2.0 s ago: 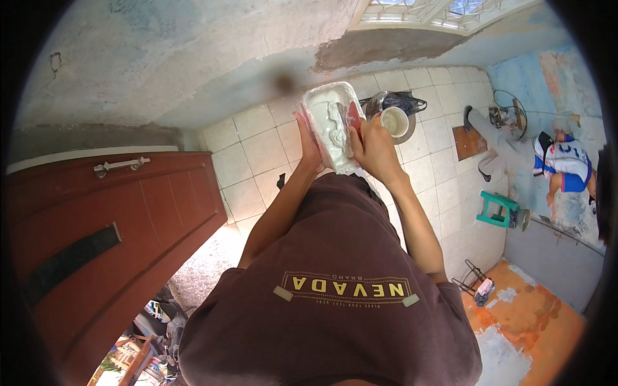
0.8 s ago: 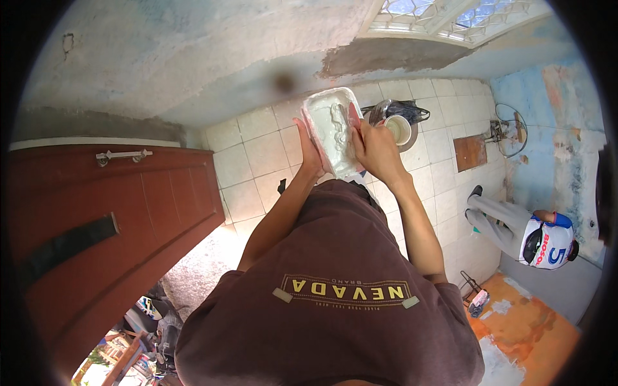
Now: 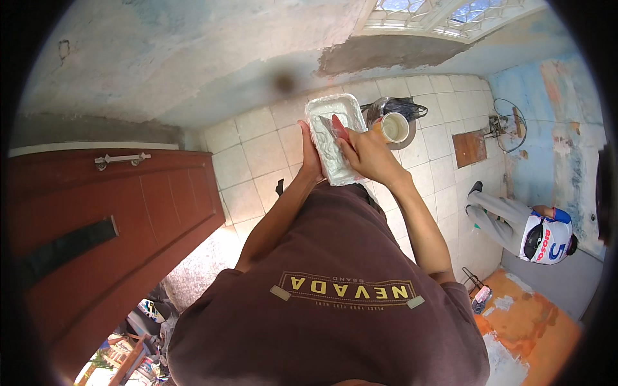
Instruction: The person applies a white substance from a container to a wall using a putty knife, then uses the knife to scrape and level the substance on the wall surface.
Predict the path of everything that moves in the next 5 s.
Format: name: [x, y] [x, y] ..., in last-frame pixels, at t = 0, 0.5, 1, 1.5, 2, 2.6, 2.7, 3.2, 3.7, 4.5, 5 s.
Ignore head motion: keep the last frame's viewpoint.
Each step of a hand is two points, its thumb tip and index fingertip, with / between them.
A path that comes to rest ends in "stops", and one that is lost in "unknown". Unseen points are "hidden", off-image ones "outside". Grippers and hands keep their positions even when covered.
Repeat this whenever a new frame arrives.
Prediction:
rectangular plastic putty tub: [336, 137] [331, 122] [329, 119] [328, 111] [329, 111] [333, 113] [333, 113] [339, 111] [344, 116] [335, 123] [340, 117]
red plastic putty knife: [335, 130] [353, 118] [346, 115] [339, 121] [327, 131] [326, 134] [327, 134] [327, 132] [328, 138] [369, 106] [353, 127]
left hand: [296, 122]/[337, 115] [291, 114]/[330, 96] [292, 112]/[331, 97] [296, 108]/[320, 97] [303, 107]/[331, 105] [307, 104]/[336, 102] [307, 104]/[338, 101] [311, 102]/[341, 98] [314, 102]/[348, 103] [306, 104]/[343, 101] [309, 103]/[344, 106]
right hand: [341, 141]/[349, 145] [354, 129]/[359, 132] [351, 129]/[354, 125] [345, 132]/[346, 117] [339, 149]/[334, 121] [335, 157]/[331, 130] [336, 157]/[331, 129] [339, 159]/[330, 130] [337, 168]/[329, 138] [372, 123]/[371, 118] [357, 138]/[356, 133]

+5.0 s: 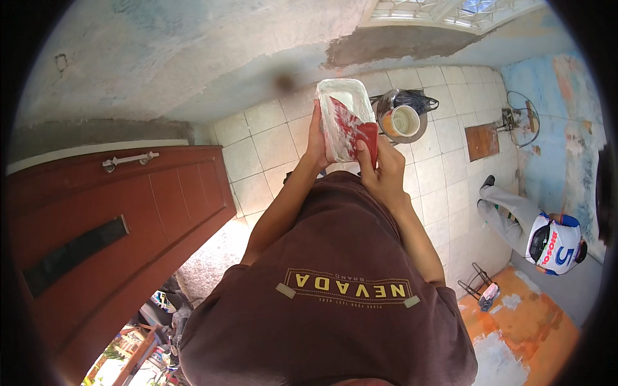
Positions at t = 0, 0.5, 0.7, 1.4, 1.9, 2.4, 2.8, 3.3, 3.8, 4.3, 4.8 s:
rectangular plastic putty tub: [345, 116] [344, 123] [339, 126] [338, 122] [340, 119] [333, 118] [340, 124] [338, 124] [340, 131] [341, 127] [337, 132]
red plastic putty knife: [354, 130] [382, 109] [358, 110] [357, 108] [382, 105] [358, 117] [369, 119] [366, 120] [354, 117] [362, 126] [362, 136]
left hand: [312, 102]/[350, 104] [312, 102]/[348, 101] [311, 103]/[349, 100] [310, 106]/[345, 97] [307, 106]/[343, 96] [302, 109]/[335, 94] [304, 111]/[340, 99] [304, 112]/[342, 100] [309, 116]/[343, 103] [306, 113]/[346, 104] [303, 116]/[342, 105]
right hand: [359, 142]/[358, 136] [384, 119]/[384, 116] [365, 118]/[367, 116] [360, 120]/[362, 113] [380, 123]/[382, 115] [360, 130]/[359, 125] [373, 137]/[372, 133] [367, 135]/[367, 126] [357, 134]/[357, 133] [369, 144]/[368, 139] [369, 149]/[370, 145]

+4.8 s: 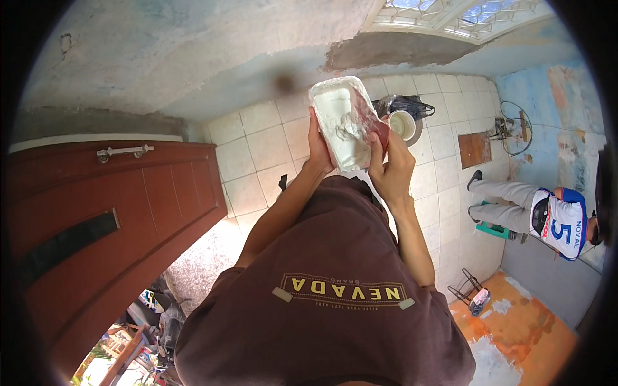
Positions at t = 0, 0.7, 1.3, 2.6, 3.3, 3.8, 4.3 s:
rectangular plastic putty tub: [342, 123] [342, 121] [369, 101] [426, 104] [431, 112] [432, 106] [435, 102]
red plastic putty knife: [370, 123] [372, 117] [384, 104] [469, 110] [452, 115] [456, 100] [459, 98]
left hand: [310, 106]/[347, 97] [312, 103]/[350, 95] [335, 92]/[366, 84] [403, 94]/[417, 83] [409, 100]/[423, 92] [411, 95]/[425, 85] [416, 90]/[427, 82]
right hand: [376, 135]/[377, 132] [377, 120]/[377, 119] [390, 113]/[390, 112] [469, 114]/[468, 112] [457, 121]/[458, 123] [461, 107]/[460, 106] [463, 106]/[463, 107]

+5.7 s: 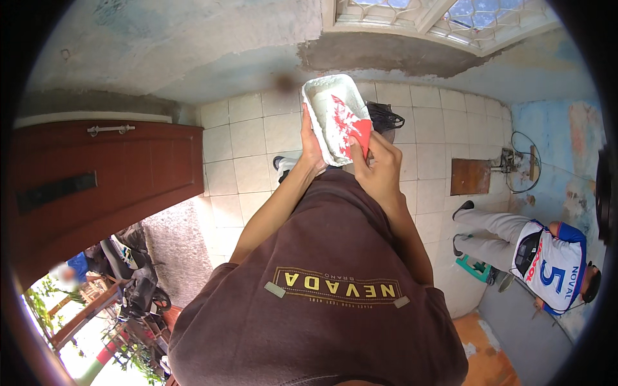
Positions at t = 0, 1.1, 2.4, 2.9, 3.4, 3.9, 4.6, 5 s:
red plastic putty knife: [351, 128] [354, 119] [360, 109] [347, 115] [342, 115] [354, 103] [358, 114] [367, 121]
left hand: [302, 104]/[338, 96] [298, 105]/[332, 94] [297, 111]/[330, 97] [298, 113]/[331, 101] [297, 108]/[331, 96] [301, 106]/[336, 96] [304, 109]/[342, 98] [298, 116]/[332, 100]
right hand: [355, 139]/[358, 140] [358, 131]/[363, 135] [360, 129]/[369, 137] [349, 126]/[353, 129] [351, 130]/[354, 131] [363, 123]/[369, 126] [364, 127]/[367, 128] [366, 130]/[369, 132]

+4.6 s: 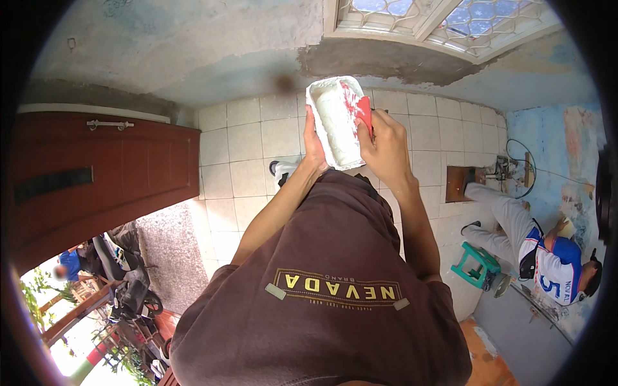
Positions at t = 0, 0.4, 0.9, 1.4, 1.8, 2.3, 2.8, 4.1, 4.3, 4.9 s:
rectangular plastic putty tub: [337, 123] [334, 125] [342, 142] [339, 132] [340, 139] [282, 123] [264, 140] [241, 169] [246, 173] [252, 170]
red plastic putty knife: [357, 110] [367, 116] [355, 133] [362, 130] [354, 129] [298, 115] [263, 132] [236, 190] [233, 191] [219, 195]
left hand: [303, 105]/[341, 97] [297, 112]/[332, 99] [312, 124]/[346, 116] [306, 120]/[340, 108] [310, 125]/[340, 112] [247, 112]/[285, 99] [230, 120]/[269, 116] [210, 149]/[251, 146] [213, 150]/[256, 147] [228, 146]/[269, 154]
right hand: [363, 122]/[367, 123] [365, 125]/[368, 128] [359, 145]/[362, 148] [361, 146]/[367, 149] [358, 140]/[363, 143] [292, 133]/[301, 137] [261, 146]/[272, 150] [233, 202]/[239, 199] [230, 204]/[236, 196] [224, 215]/[221, 192]

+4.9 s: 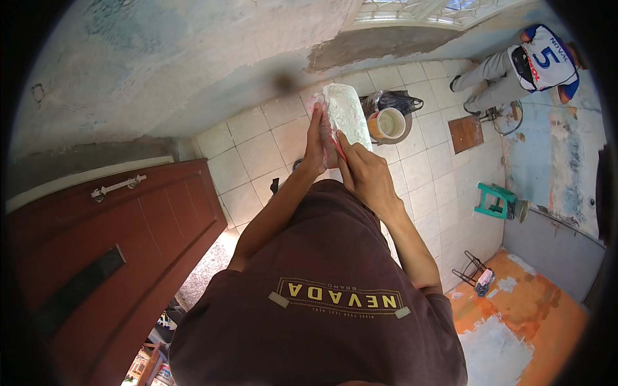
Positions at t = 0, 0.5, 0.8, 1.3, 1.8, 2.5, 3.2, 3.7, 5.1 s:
rectangular plastic putty tub: [340, 122] [343, 123] [342, 123] [338, 126] [333, 123] [338, 144] [349, 164] [349, 161] [330, 133]
red plastic putty knife: [334, 138] [334, 140] [344, 148] [377, 123] [338, 136] [371, 135] [349, 134] [355, 118] [364, 99]
left hand: [315, 104]/[347, 106] [316, 105]/[346, 107] [316, 104]/[345, 108] [314, 106]/[342, 108] [315, 107]/[337, 109] [322, 110]/[350, 121] [341, 132]/[352, 139] [346, 138]/[356, 139] [309, 113]/[331, 112]
right hand: [341, 158]/[339, 132] [345, 166]/[339, 139] [349, 166]/[347, 141] [378, 134]/[381, 123] [345, 157]/[342, 131] [387, 136]/[388, 128] [360, 125]/[352, 118] [359, 109]/[359, 103] [372, 105]/[379, 110]

